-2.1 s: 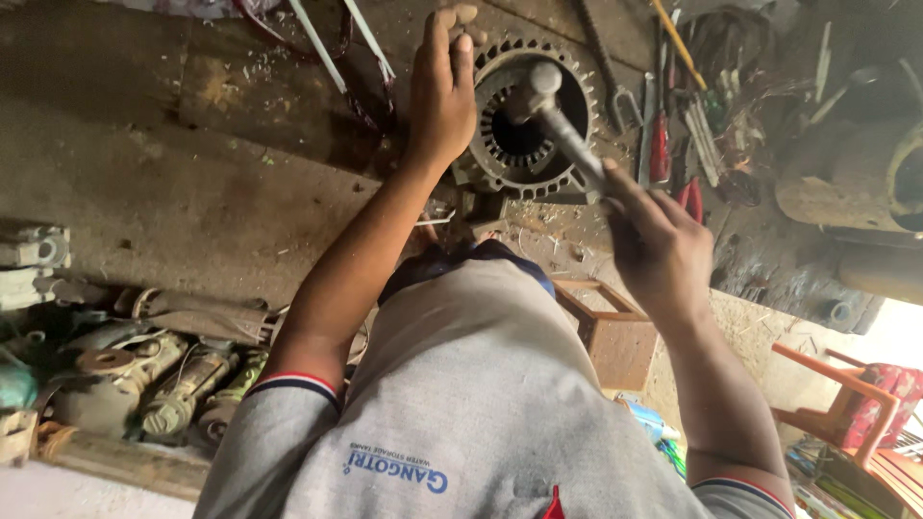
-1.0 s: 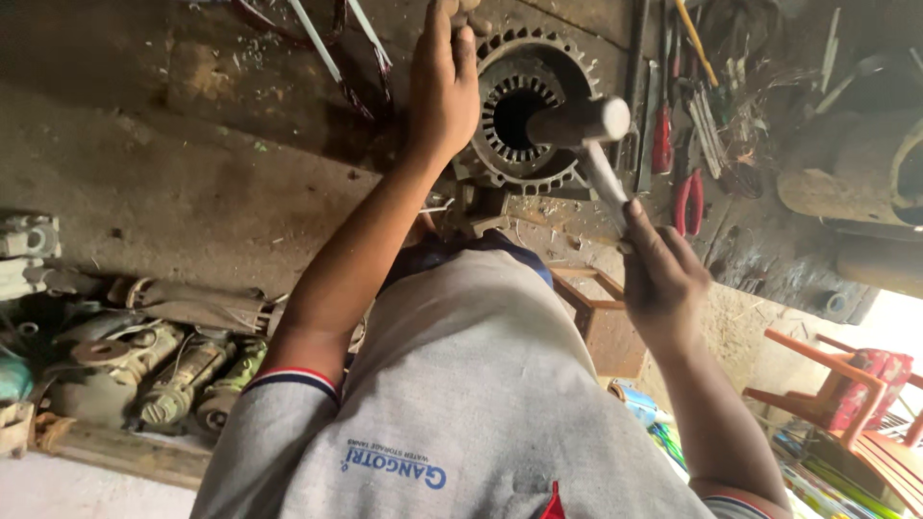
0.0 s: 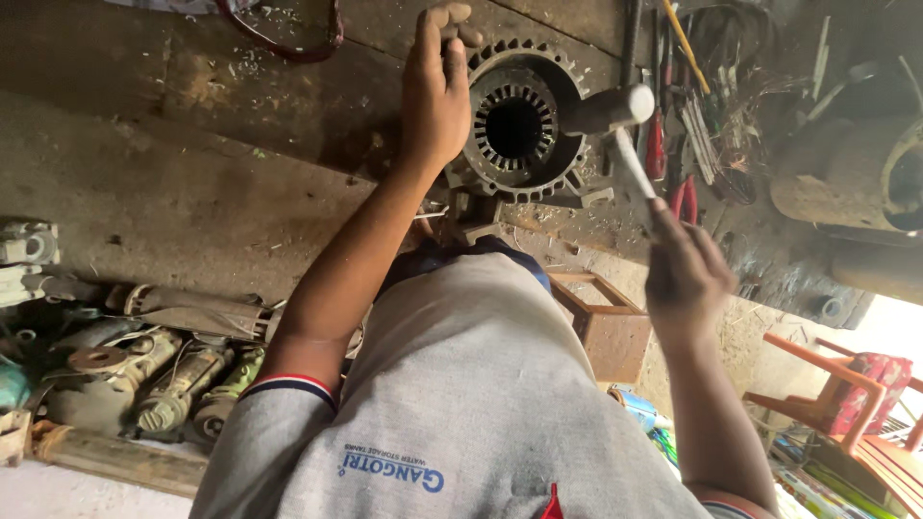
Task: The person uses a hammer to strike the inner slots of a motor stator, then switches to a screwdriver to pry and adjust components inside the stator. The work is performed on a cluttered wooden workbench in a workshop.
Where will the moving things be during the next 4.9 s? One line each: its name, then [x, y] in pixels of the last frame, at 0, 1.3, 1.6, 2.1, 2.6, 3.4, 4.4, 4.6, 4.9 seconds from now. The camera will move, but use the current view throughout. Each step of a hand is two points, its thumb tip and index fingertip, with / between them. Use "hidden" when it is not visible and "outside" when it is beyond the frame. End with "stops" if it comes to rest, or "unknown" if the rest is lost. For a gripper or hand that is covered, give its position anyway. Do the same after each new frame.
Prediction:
small steel-handled hammer: [629, 153] [530, 137] [564, 120] [585, 84] [589, 100] [597, 122] [576, 158] [581, 140] [558, 136]
finned motor stator housing: [516, 123] [505, 127] [506, 127] [505, 118] [503, 125] [502, 127] [500, 113] stops
left hand: [456, 43]/[462, 15] [429, 38]/[431, 15] [436, 38]/[435, 14] [439, 40]/[436, 18] [439, 44]/[436, 22] [435, 44]/[434, 18] [426, 33]/[430, 10] stops
right hand: [659, 224]/[653, 198] [605, 178]/[589, 164] [628, 170]/[625, 147] [636, 144]/[631, 122] [642, 164]/[640, 131] [647, 176]/[643, 150] [635, 214]/[630, 192] [637, 202]/[636, 180] [616, 193]/[615, 167]

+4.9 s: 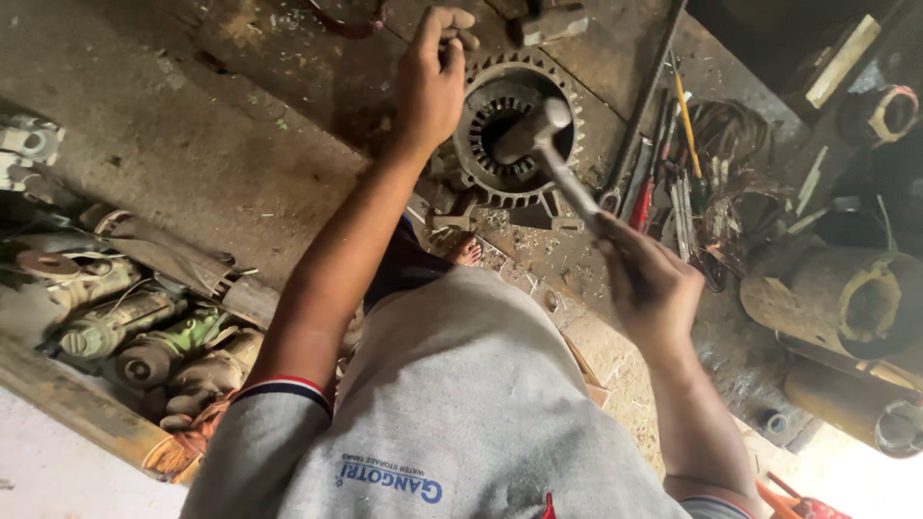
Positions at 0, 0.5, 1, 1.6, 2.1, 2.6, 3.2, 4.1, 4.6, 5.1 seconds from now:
small steel-handled hammer: [558, 170] [549, 161] [544, 136] [572, 136] [575, 151] [609, 180] [567, 181] [583, 194] stops
finned motor stator housing: [511, 134] [508, 134] [509, 136] [507, 136] [508, 136] [504, 141] [508, 134] [527, 137] [535, 110] [544, 110]
left hand: [457, 40]/[463, 21] [460, 39]/[465, 17] [458, 43]/[465, 21] [461, 43]/[465, 24] [453, 43]/[461, 24] [449, 44]/[455, 22] [516, 158]/[495, 152] [479, 124]/[452, 67] [482, 109]/[497, 31] [474, 55]/[478, 12]
right hand: [599, 239]/[604, 214] [589, 227]/[591, 199] [588, 210]/[588, 178] [613, 206]/[619, 174] [627, 206]/[635, 178] [592, 230]/[606, 209] [562, 250]/[570, 230] [567, 219]/[570, 206] [529, 225]/[537, 218] [528, 216]/[534, 223]

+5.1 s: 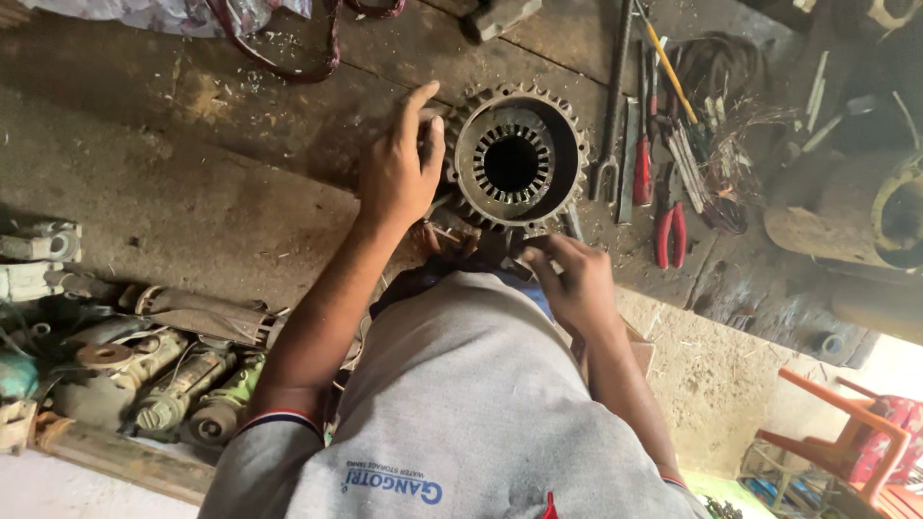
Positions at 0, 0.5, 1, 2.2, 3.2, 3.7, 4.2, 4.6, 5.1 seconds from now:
finned motor stator housing: [515, 160] [519, 166] [518, 168] [514, 164] [509, 172] [513, 186] [513, 186] [505, 183] [505, 168]
small green screwdriver: hidden hidden hidden [415, 81] [382, 25] [381, 101] [391, 101] [390, 118] [390, 118]
left hand: [438, 122]/[432, 85] [440, 127]/[436, 97] [440, 127]/[438, 102] [431, 125]/[426, 102] [390, 81]/[380, 89] [382, 124]/[369, 121] [383, 139]/[365, 120] [439, 142]/[429, 122] [447, 134]/[438, 119]
right hand: [529, 249]/[537, 252] [584, 157]/[571, 175] [564, 162]/[567, 184] [560, 163]/[561, 184] [564, 165]/[564, 187] [782, 61]/[686, 63] outside [619, 141]/[589, 124] [581, 175]/[573, 147]

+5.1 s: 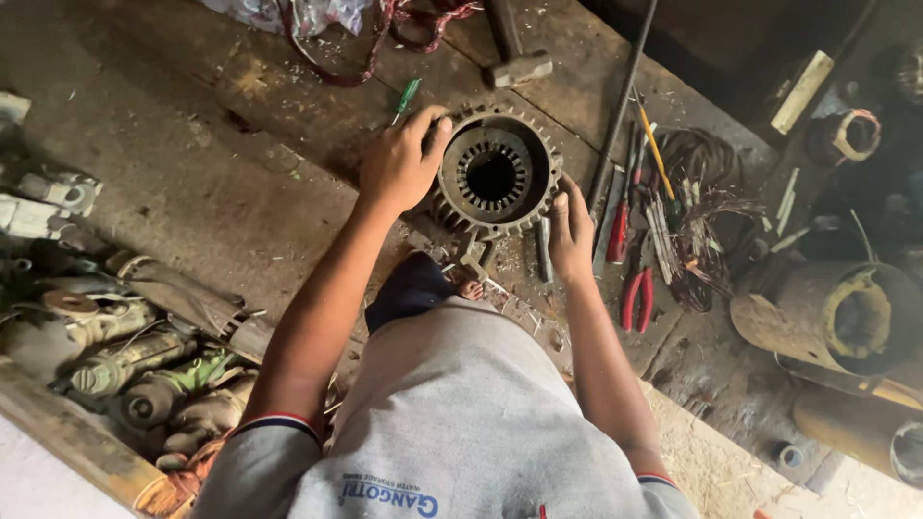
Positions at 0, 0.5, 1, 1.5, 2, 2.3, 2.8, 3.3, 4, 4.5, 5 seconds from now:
long green-handled screwdriver: hidden hidden hidden hidden [546, 36] [707, 91] [605, 301] [574, 276] [565, 269] stops
left hand: [447, 123]/[443, 112] [449, 125]/[444, 115] [450, 127]/[445, 117] [451, 129]/[446, 118] [453, 130]/[442, 117] [442, 123]/[439, 110] [553, 263]/[563, 235] [528, 244]/[548, 236] [534, 247]/[548, 240] stops
right hand: [560, 195]/[558, 173] [563, 204]/[559, 183] [572, 213]/[569, 188] [589, 140]/[598, 109] [528, 73]/[531, 39] [742, 146]/[773, 138] [661, 352]/[682, 357] [598, 318]/[600, 283] [590, 312]/[588, 284] [596, 324]/[595, 291] [596, 324]/[593, 289]

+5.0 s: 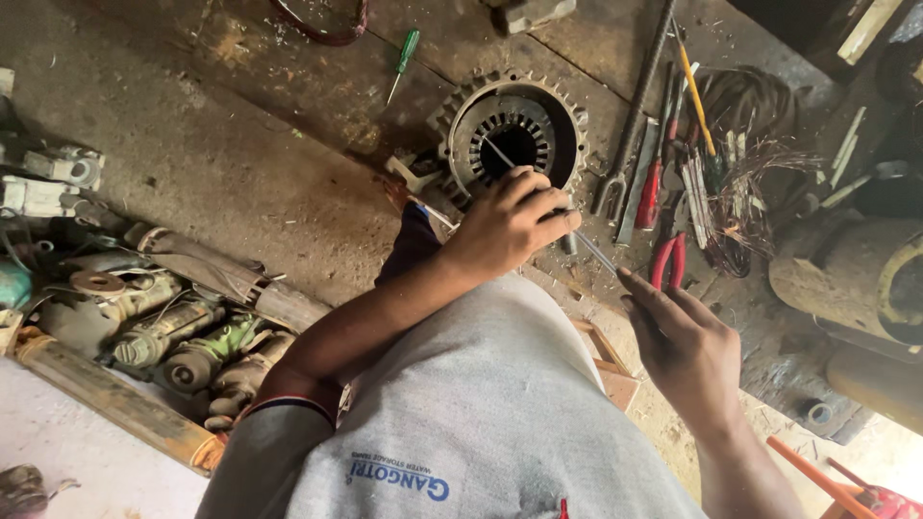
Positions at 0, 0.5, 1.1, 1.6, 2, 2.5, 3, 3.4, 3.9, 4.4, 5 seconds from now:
finned motor stator housing: [512, 144] [511, 142] [510, 142] [513, 146] [513, 137] [512, 135] [507, 139] [506, 147] [475, 108] [508, 115] [508, 115]
long green-handled screwdriver: [590, 245] [590, 243] [592, 245] [590, 252] [588, 246] [596, 240] [594, 242] [660, 232] [639, 186] [626, 208] [555, 244]
left hand: [564, 223]/[577, 212] [562, 222]/[576, 213] [562, 221]/[576, 214] [561, 232]/[578, 222] [564, 221]/[581, 214] [561, 220]/[581, 210] [567, 225]/[580, 209] [397, 139]/[385, 116] [397, 18]/outside [461, 175]/[465, 168] [602, 317]/[619, 338]
right hand: [630, 303]/[627, 266] [630, 303]/[629, 268] [631, 305]/[633, 270] [631, 305]/[626, 274] [628, 309]/[623, 275] [640, 298]/[636, 265] [646, 292]/[638, 263] [688, 302]/[696, 276] [655, 275]/[667, 252] [625, 297]/[643, 266] [601, 230]/[605, 221]

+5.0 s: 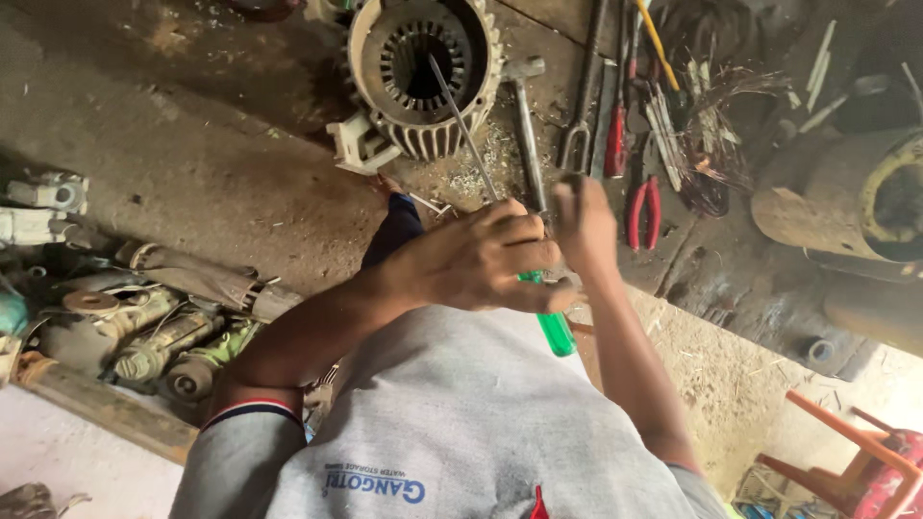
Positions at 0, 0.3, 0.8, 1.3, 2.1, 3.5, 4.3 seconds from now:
small steel-handled hammer: [526, 127] [521, 128] [605, 255] [600, 370] [555, 458] outside outside
long green-handled screwdriver: [498, 205] [488, 189] [480, 174] [485, 157] [482, 145] [488, 173] [484, 167]
left hand: [555, 275]/[571, 294] [539, 275]/[555, 274] [546, 270]/[536, 249] [551, 248]/[534, 229] [548, 221]/[520, 214] [547, 225]/[516, 231] [544, 221]/[516, 227]
right hand: [567, 192]/[572, 183] [527, 162]/[539, 147] [621, 240]/[621, 225] [603, 331]/[608, 300] [530, 326]/[553, 315] [565, 385]/[561, 345] [544, 354]/[551, 337]

